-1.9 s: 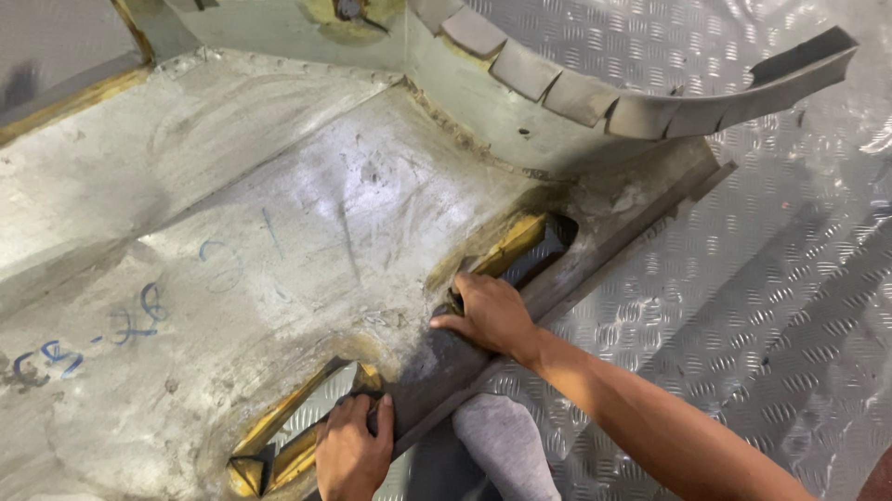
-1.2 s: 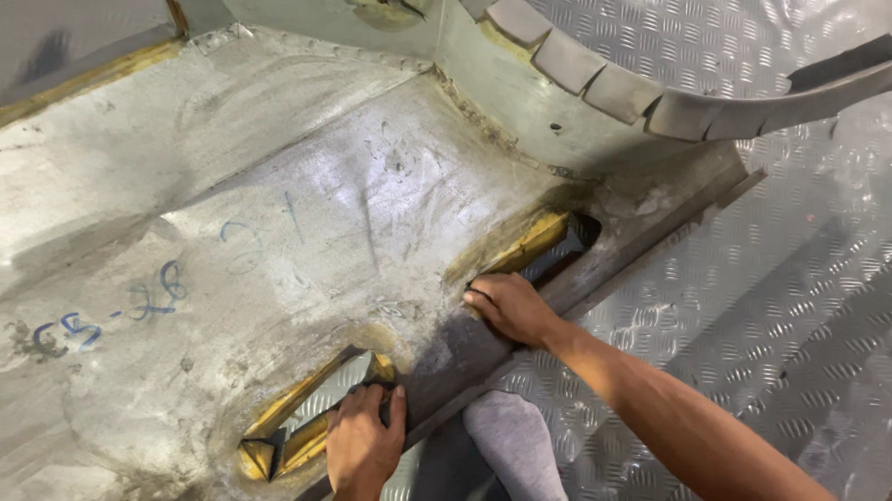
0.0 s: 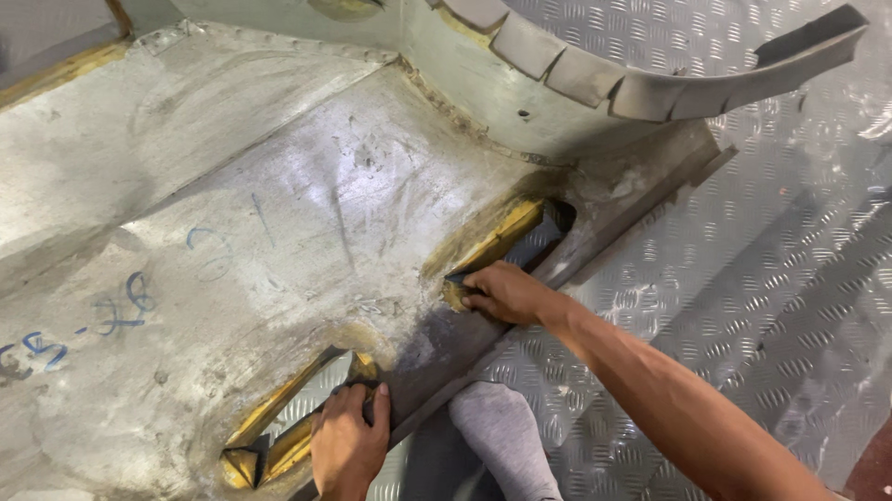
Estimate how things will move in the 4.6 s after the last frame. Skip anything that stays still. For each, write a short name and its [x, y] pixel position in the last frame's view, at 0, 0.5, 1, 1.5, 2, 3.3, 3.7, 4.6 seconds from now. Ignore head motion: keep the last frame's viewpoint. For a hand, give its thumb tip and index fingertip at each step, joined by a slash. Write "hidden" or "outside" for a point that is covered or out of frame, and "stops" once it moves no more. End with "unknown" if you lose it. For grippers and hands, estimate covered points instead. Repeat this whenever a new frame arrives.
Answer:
large metal panel with slots: [251, 230] [259, 231] [254, 228] [259, 228] [274, 226] [276, 233] [236, 265] [183, 307]
left hand: [381, 390]/[369, 405] [383, 390]/[369, 404] [382, 391]/[369, 401] [407, 395]/[375, 383] [428, 392]/[389, 383] [408, 386]/[391, 387] [396, 380]/[380, 384] [388, 393]/[373, 390]
right hand: [464, 302]/[475, 302] [465, 301]/[474, 299] [451, 297]/[463, 281] [456, 293]/[469, 281] [525, 289]/[518, 263] [500, 289]/[504, 281] [486, 288]/[490, 280] [394, 367]/[379, 343]

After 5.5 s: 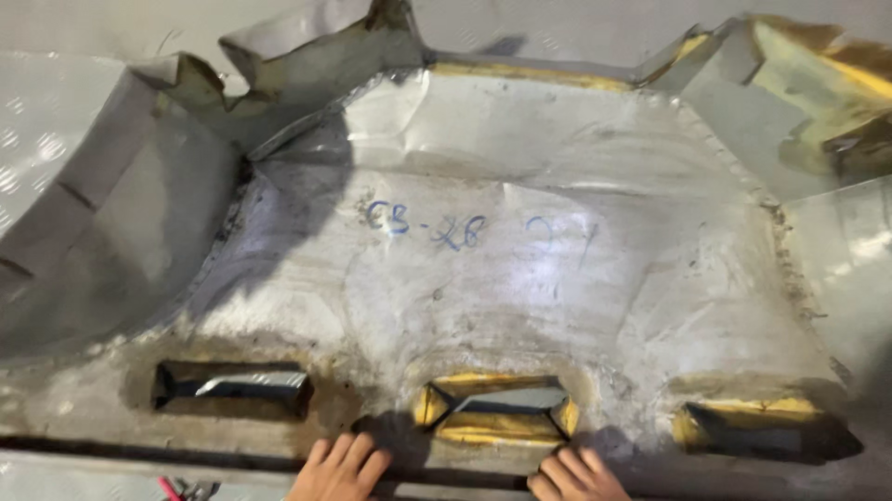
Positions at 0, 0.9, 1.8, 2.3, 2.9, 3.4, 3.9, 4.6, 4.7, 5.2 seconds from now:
left hand: [381, 489]/[385, 455] [361, 465]/[345, 432] [294, 357]/[265, 321] [288, 348]/[258, 316] [309, 342]/[261, 275] [311, 348]/[262, 283] [321, 349]/[272, 284] [316, 353]/[267, 290] stops
right hand: [544, 485]/[535, 471] [557, 426]/[558, 379] [507, 296]/[525, 250] [509, 305]/[524, 248] [451, 266]/[463, 212] [379, 272]/[382, 212] [388, 284]/[387, 212] [373, 322]/[376, 241] [370, 340]/[378, 255] [372, 343]/[380, 257]

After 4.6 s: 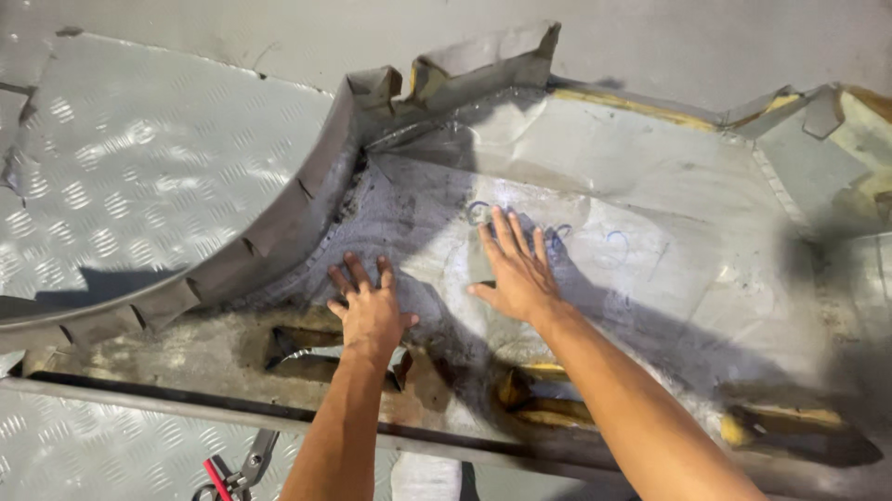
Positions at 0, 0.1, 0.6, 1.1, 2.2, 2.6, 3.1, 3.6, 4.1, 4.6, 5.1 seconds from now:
red pen-shaped cutter: [217, 480] [217, 480] [217, 480] [217, 480] [217, 480] [217, 480] [221, 465] outside outside outside [107, 495]
left hand: [416, 320]/[382, 258] [417, 320]/[381, 258] [417, 321]/[382, 257] [414, 321]/[381, 256] [193, 434]/[158, 443] [247, 487]/[213, 482] [214, 492]/[204, 486] outside outside outside [185, 485]/[158, 476]
right hand: [473, 299]/[485, 228] [469, 314]/[484, 241] [466, 319]/[483, 243] [466, 319]/[483, 243] [461, 320]/[479, 244] [462, 318]/[480, 244] [461, 317]/[480, 244] stops

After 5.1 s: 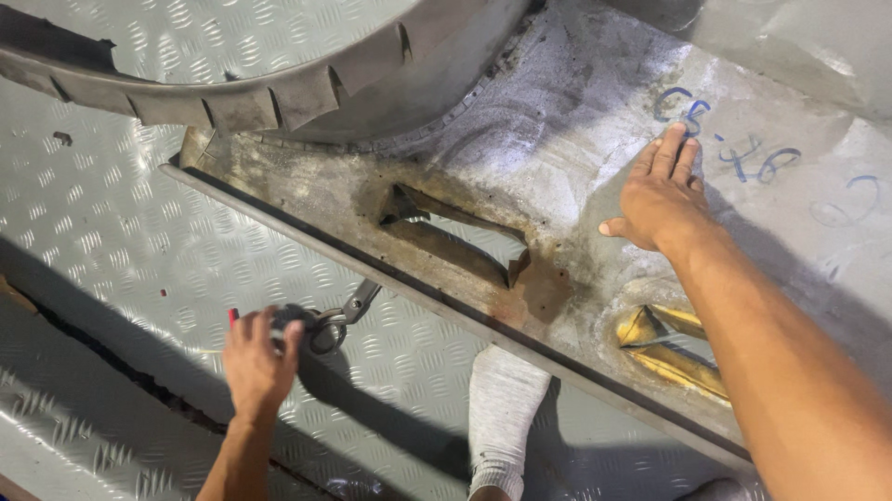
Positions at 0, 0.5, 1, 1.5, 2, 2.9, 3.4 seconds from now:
metal scissors with black handles: [344, 315] [356, 311] [325, 331] [580, 301] [621, 253] [568, 283] [510, 273]
left hand: [294, 326]/[272, 310] [350, 329]/[324, 318] [338, 349]/[322, 356] [568, 358]/[553, 330] [500, 239]/[506, 208] [508, 243]/[510, 214] [501, 282]/[502, 276]
right hand: [602, 229]/[658, 140] [591, 225]/[646, 140] [597, 226]/[647, 142] [589, 313]/[534, 303] [607, 268]/[618, 254] [566, 311]/[567, 263] [564, 342]/[552, 294]

